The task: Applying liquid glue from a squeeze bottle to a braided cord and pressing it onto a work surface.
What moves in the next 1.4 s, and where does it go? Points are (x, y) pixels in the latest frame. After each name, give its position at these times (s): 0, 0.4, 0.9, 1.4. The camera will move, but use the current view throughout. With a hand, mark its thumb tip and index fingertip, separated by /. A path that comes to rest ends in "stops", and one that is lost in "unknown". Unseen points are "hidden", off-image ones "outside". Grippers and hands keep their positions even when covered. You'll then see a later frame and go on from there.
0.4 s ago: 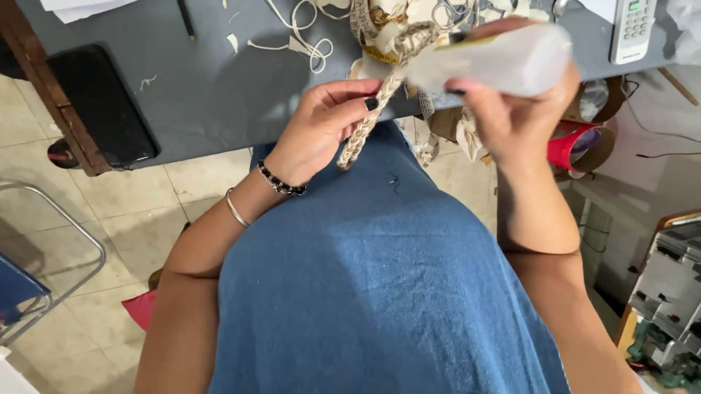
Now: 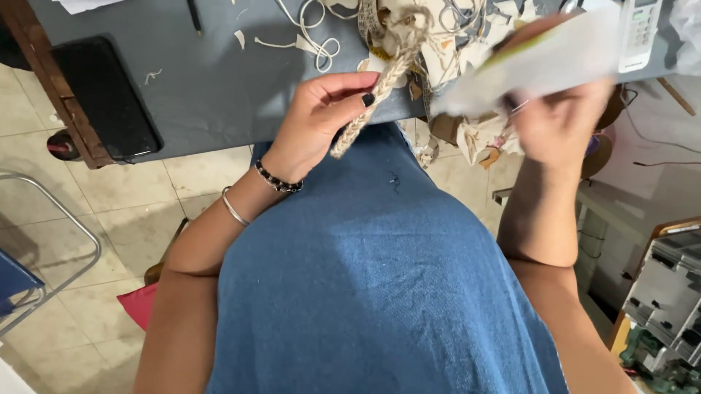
translucent glue squeeze bottle: (531, 63) (416, 111) (411, 81) (273, 22)
beige braided cord: (387, 80) (394, 70) (298, 81) (173, 105)
left hand: (370, 104)/(378, 79) (366, 100)/(379, 78) (283, 111)/(285, 86) (175, 144)/(165, 120)
right hand: (494, 97)/(509, 50) (413, 129)/(398, 86) (399, 112)/(401, 55) (246, 55)/(229, 58)

